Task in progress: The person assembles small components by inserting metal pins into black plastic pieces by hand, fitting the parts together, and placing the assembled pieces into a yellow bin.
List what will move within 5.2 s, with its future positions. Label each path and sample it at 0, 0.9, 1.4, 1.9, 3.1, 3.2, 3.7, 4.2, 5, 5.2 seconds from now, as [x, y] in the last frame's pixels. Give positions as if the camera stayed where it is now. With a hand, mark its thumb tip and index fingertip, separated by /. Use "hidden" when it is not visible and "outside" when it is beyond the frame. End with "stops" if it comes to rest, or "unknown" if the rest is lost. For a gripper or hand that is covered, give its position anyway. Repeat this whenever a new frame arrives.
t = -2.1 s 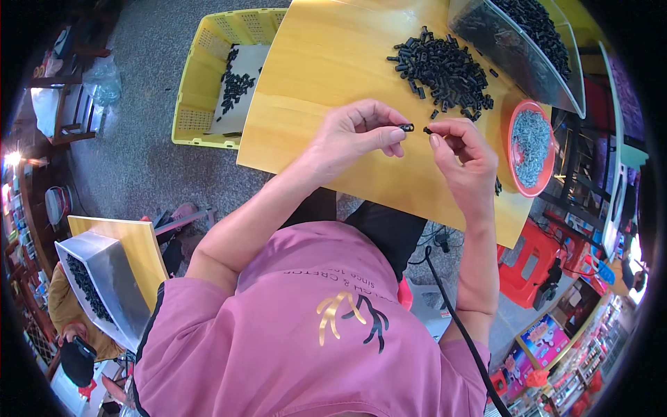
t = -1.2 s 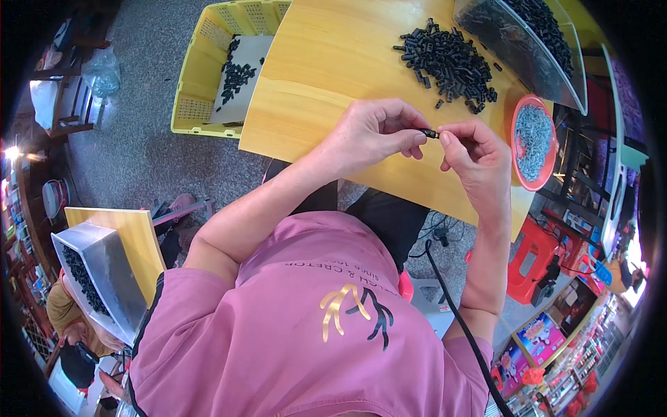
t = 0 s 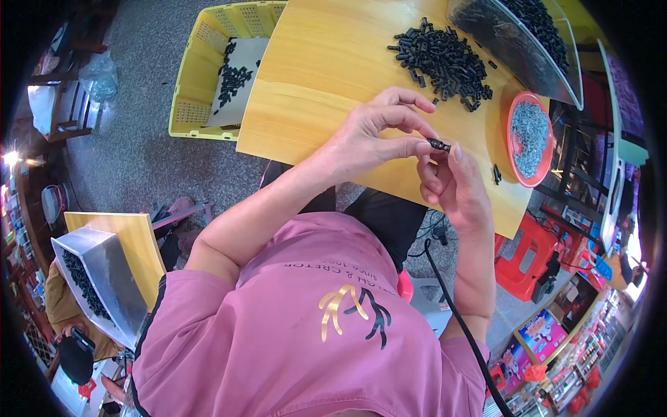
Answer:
black plastic sleeve: [436, 144] [445, 161] [454, 172] [457, 178] [458, 214] [458, 219] [454, 214] [448, 185] hidden hidden
black plastic insert: [446, 148] [453, 164] [462, 177] [464, 185] [462, 219] [461, 223] [458, 218] [455, 190] hidden hidden
left hand: [421, 148]/[428, 136] [436, 170]/[448, 158] [443, 181]/[456, 168] [448, 187]/[464, 173] [449, 214]/[461, 209] [449, 221]/[461, 216] [442, 221]/[461, 213] [438, 188]/[455, 180] [222, 61]/[213, 43] [291, 73]/[291, 48]
right hand: [451, 147]/[425, 153] [469, 160]/[433, 150] [481, 176]/[451, 171] [486, 183]/[450, 173] [475, 229]/[434, 197] [473, 238]/[435, 204] [469, 224]/[431, 206] [478, 185]/[426, 175] [441, 107]/[442, 97] [427, 89]/[434, 86]

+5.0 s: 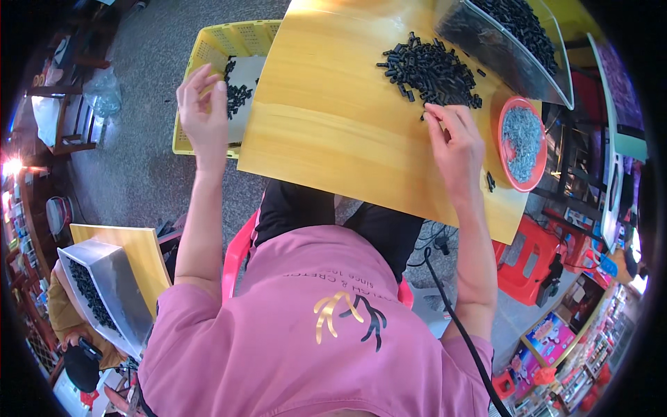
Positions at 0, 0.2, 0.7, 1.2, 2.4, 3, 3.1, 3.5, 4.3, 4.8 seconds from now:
black plastic sleeve: hidden hidden [411, 118] [352, 69] [355, 81] [359, 82] [359, 82] [360, 83] [383, 95] [387, 102]
left hand: [221, 84]/[212, 67] [285, 96]/[283, 73] [397, 125]/[403, 111] [350, 70]/[349, 62] [354, 84]/[358, 76] [357, 88]/[360, 76] [358, 89]/[360, 77] [358, 90]/[361, 77] [379, 104]/[378, 90] [386, 111]/[385, 97]
right hand: [430, 119]/[431, 110] [416, 103]/[422, 100] [416, 133]/[424, 125] [418, 137]/[423, 129] [526, 152]/[528, 149] [507, 148]/[509, 150] [509, 148]/[511, 150] [507, 147]/[510, 146] [402, 93]/[398, 87] [410, 102]/[407, 93]

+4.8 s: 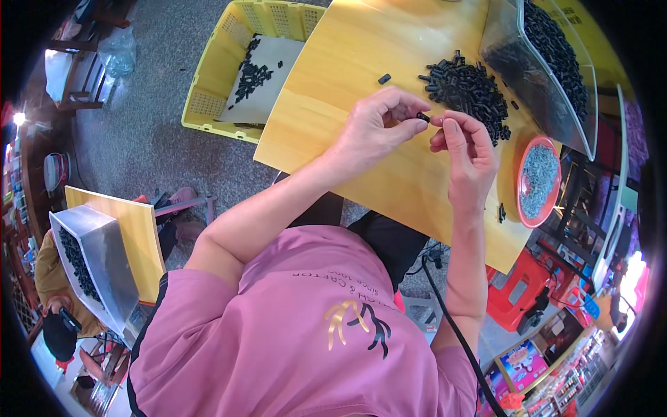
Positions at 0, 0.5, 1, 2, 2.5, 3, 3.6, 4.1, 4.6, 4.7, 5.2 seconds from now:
black plastic sleeve: [423, 117] [371, 47] [400, 68] [429, 124] [431, 130] [430, 126] [426, 118] [429, 121] [455, 143] [454, 145] [458, 150]
black plastic insert: [455, 139] [455, 139] [455, 139] [455, 139] [455, 139] [455, 139] [458, 137] [461, 148] [472, 153] stops
small metal pin: [431, 118] hidden hidden [445, 128] [439, 131] hidden hidden hidden hidden hidden hidden
left hand: [420, 126]/[422, 112] [376, 54]/[374, 44] [408, 75]/[405, 66] [426, 132]/[429, 118] [425, 136]/[426, 124] [428, 136]/[429, 123] [425, 127]/[425, 114] [427, 132]/[429, 117] [449, 153]/[454, 135] [449, 155]/[452, 136] [454, 160]/[457, 139]
right hand: [449, 125]/[446, 114] [457, 133]/[452, 124] [459, 136]/[452, 126] [464, 133]/[457, 124] [445, 135]/[442, 126] [478, 146]/[479, 137] [458, 147]/[462, 140] [458, 155]/[463, 144] [473, 160]/[476, 145] [471, 161]/[475, 146] [472, 164]/[475, 151]

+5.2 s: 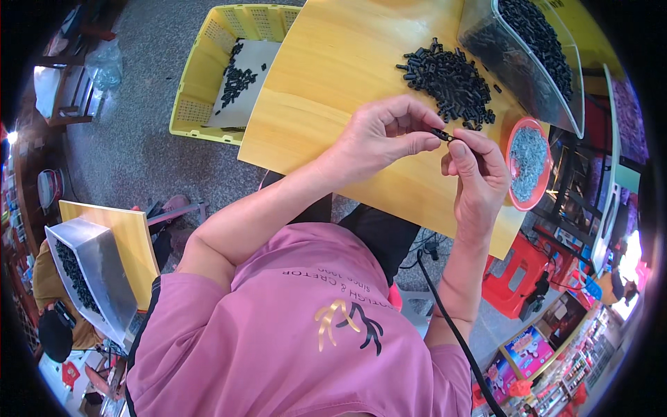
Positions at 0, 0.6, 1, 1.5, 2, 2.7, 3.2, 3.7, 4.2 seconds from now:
black plastic sleeve: [439, 133] [442, 140] [447, 140] [448, 154] [441, 183] [435, 190] [441, 180] [443, 195] [369, 94]
black plastic insert: [450, 139] [449, 142] [457, 147] [459, 161] hidden hidden [450, 186] hidden hidden
left hand: [436, 144]/[437, 124] [434, 146]/[440, 134] [434, 144]/[440, 131] [439, 161]/[449, 147] [424, 181]/[448, 177] [420, 188]/[445, 181] [427, 182]/[445, 174] [430, 195]/[448, 192] [355, 101]/[365, 88]
right hand: [454, 146]/[457, 134] [452, 149]/[454, 138] [458, 154]/[461, 127] [477, 159]/[438, 143] [455, 185]/[422, 174] [450, 189]/[417, 187] [472, 181]/[424, 174] [462, 200]/[421, 194] [442, 162]/[421, 151]

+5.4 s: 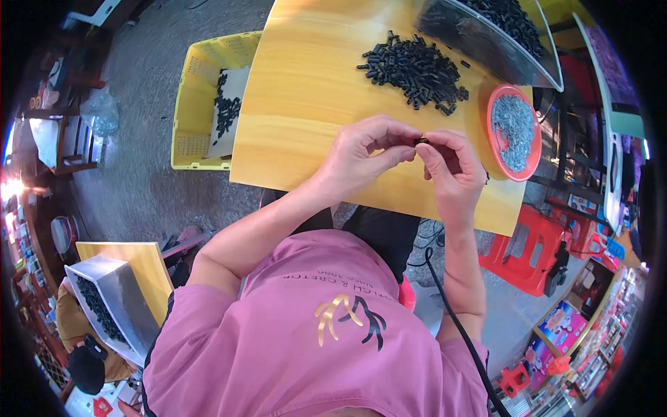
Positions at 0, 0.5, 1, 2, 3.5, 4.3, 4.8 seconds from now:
black plastic sleeve: [420, 141] [410, 149] [404, 145] [405, 145] [414, 144] [407, 138] [405, 137]
right hand: [424, 147]/[428, 136] [480, 146]/[480, 140] [502, 144]/[505, 143] [503, 137]/[504, 135] [420, 154]/[424, 141] [476, 109]/[479, 103] [446, 117]/[448, 106]

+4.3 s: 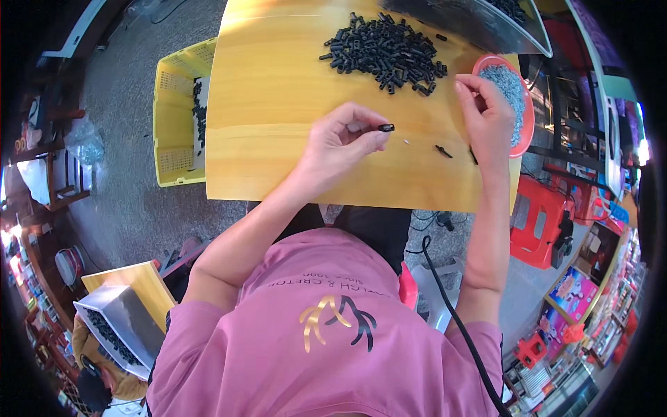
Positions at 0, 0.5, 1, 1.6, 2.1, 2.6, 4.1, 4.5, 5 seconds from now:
black plastic sleeve: [387, 127] [385, 127] [387, 127] [392, 134] [370, 131] [309, 99] [363, 123] [317, 80] [337, 94]
black plastic insert: hidden hidden hidden hidden hidden hidden [372, 121] [322, 75] [347, 90]
left hand: [384, 135]/[383, 124] [383, 136]/[381, 125] [384, 136]/[382, 123] [386, 143]/[386, 131] [366, 143]/[365, 127] [316, 113]/[310, 100] [355, 132]/[354, 116] [318, 92]/[312, 78] [338, 103]/[333, 90]
right hand: [461, 86]/[464, 79] [429, 98]/[431, 86] [451, 97]/[450, 92] [431, 79]/[432, 74] [337, 57]/[339, 53] [359, 34]/[359, 28] [382, 126]/[371, 114] [329, 78]/[322, 69] [353, 95]/[349, 79]

